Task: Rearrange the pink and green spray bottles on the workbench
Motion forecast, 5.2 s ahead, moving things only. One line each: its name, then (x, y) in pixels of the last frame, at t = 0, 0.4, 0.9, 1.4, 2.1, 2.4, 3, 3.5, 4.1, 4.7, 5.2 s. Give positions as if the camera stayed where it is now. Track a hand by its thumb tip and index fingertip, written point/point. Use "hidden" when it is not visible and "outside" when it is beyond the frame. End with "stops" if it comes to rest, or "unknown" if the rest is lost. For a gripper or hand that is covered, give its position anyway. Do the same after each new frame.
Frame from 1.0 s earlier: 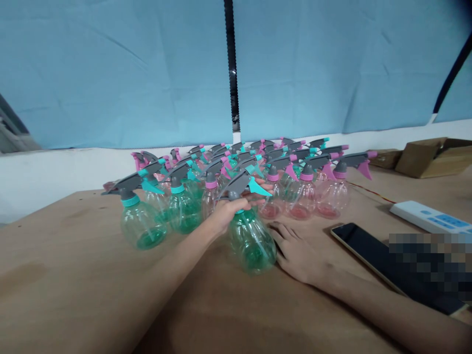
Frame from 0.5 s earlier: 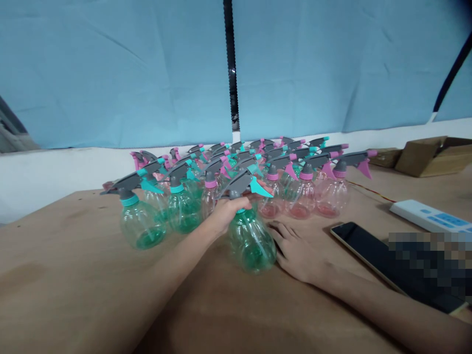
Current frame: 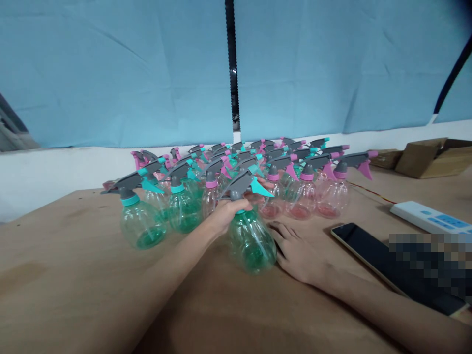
green spray bottle with grey and teal trigger: (251, 229) (250, 230) (252, 229) (246, 209) (243, 196) stops
left hand: (253, 206)/(254, 204) (257, 211)/(275, 201) (261, 222)/(257, 202) (242, 237)/(245, 208) (244, 245)/(243, 219) (246, 259)/(246, 236) (250, 264)/(253, 240) (250, 264)/(253, 240) unknown
right hand: (276, 246)/(263, 231) (272, 244)/(262, 220) (257, 259)/(263, 211) (256, 239)/(249, 206) (256, 239)/(248, 213) (262, 255)/(253, 235) (263, 258)/(253, 238) (264, 259)/(253, 239) (264, 258)/(253, 239) (264, 259)/(253, 240) (271, 228)/(258, 226)

